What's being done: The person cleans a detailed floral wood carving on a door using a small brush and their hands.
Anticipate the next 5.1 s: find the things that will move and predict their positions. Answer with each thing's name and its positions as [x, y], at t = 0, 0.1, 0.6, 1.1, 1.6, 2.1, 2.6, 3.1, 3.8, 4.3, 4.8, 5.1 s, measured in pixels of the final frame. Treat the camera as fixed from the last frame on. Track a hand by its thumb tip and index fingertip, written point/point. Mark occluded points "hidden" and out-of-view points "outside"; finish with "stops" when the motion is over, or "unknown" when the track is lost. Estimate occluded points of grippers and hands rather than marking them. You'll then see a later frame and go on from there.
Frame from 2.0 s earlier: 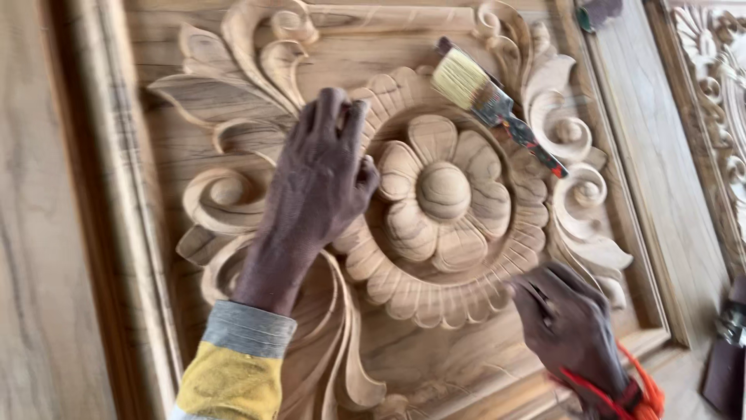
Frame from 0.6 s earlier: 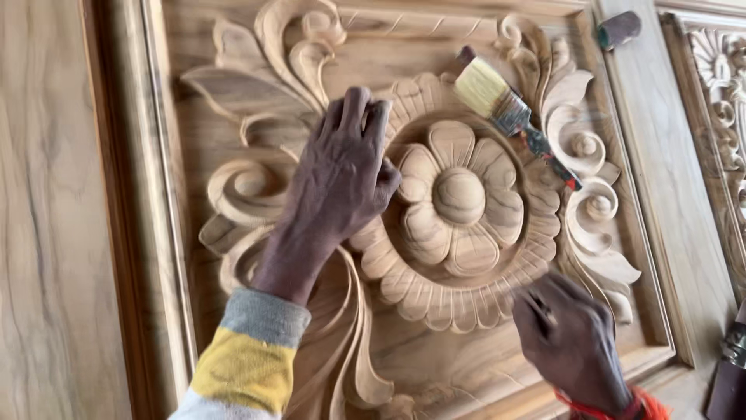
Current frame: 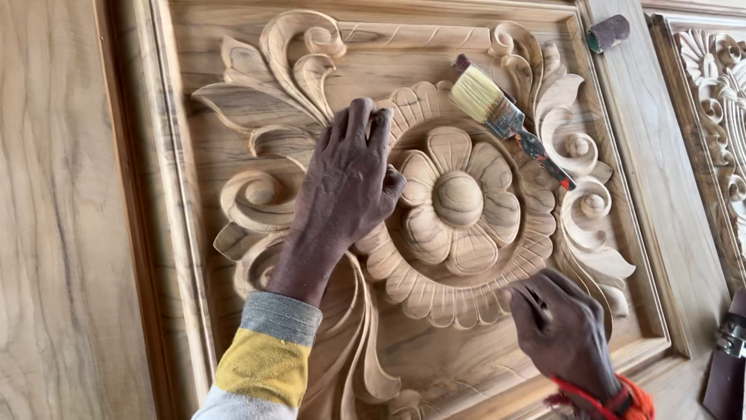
small folded piece of sandpaper: [514, 291] [501, 277] [528, 291] [540, 292] [510, 277] [530, 297] [519, 276] [537, 278] [521, 268] [535, 281] [512, 275] [522, 280]
left hand: [395, 173]/[379, 110] [396, 175]/[382, 113] [412, 140]/[391, 100] [416, 143]/[393, 99] [422, 144]/[394, 100] [420, 139]/[390, 92] [424, 137]/[395, 85] [410, 135]/[385, 89] [413, 135]/[383, 88] [410, 133]/[381, 84] [414, 140]/[384, 90] [405, 140]/[378, 93]
right hand: [512, 287]/[513, 286] [509, 279]/[512, 278] [535, 291]/[536, 288] [533, 288]/[536, 286] [527, 284]/[531, 285] [528, 290]/[531, 290] [528, 279]/[538, 283] [536, 272]/[539, 272] [532, 272]/[533, 273] [533, 279]/[535, 278] stops

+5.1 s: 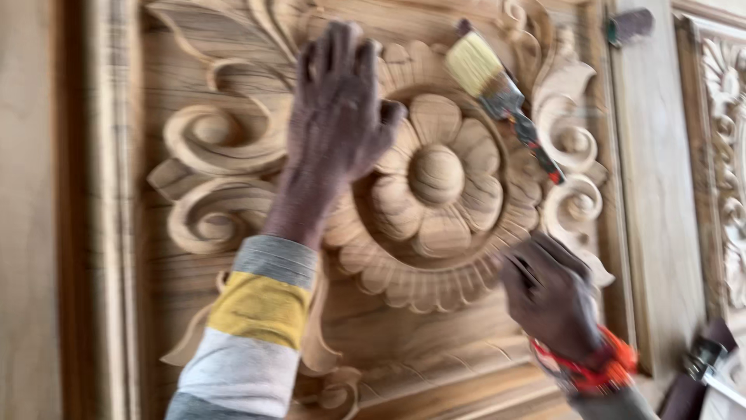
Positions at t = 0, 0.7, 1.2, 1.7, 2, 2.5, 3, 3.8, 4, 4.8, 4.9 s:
small folded piece of sandpaper: [501, 258] [485, 244] [510, 259] [502, 245] [512, 255] [509, 246] [496, 240] [494, 231] [513, 245] [503, 235] [527, 248]
left hand: [393, 102]/[366, 46] [394, 101]/[365, 48] [387, 96]/[364, 42] [392, 101]/[362, 41] [395, 99]/[361, 45] [398, 96]/[367, 35] [388, 97]/[356, 38] [395, 99]/[364, 40] [393, 96]/[357, 35] [386, 104]/[360, 38] [377, 102]/[352, 37]
right hand: [512, 264]/[511, 259] [499, 250]/[506, 253] [517, 255]/[519, 253] [513, 250]/[514, 250] [515, 252]/[518, 253] [510, 252]/[516, 252] [507, 241]/[513, 245] [509, 237]/[512, 239] [513, 242]/[516, 243] [515, 241]/[520, 239] [519, 244]/[524, 242]

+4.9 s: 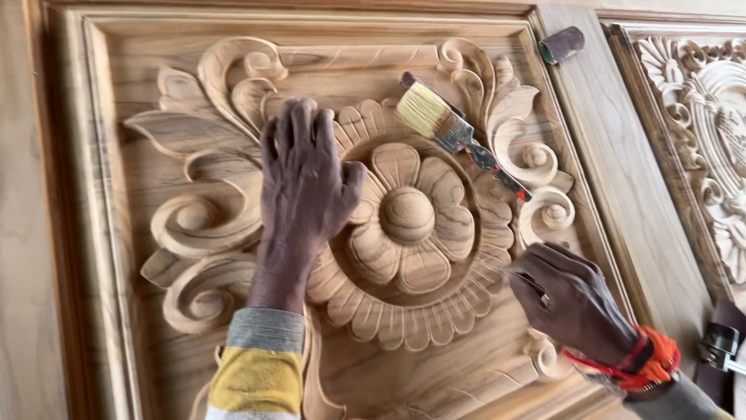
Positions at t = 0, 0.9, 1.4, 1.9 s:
small folded piece of sandpaper: [512, 271] [488, 251] [503, 266] [492, 262]

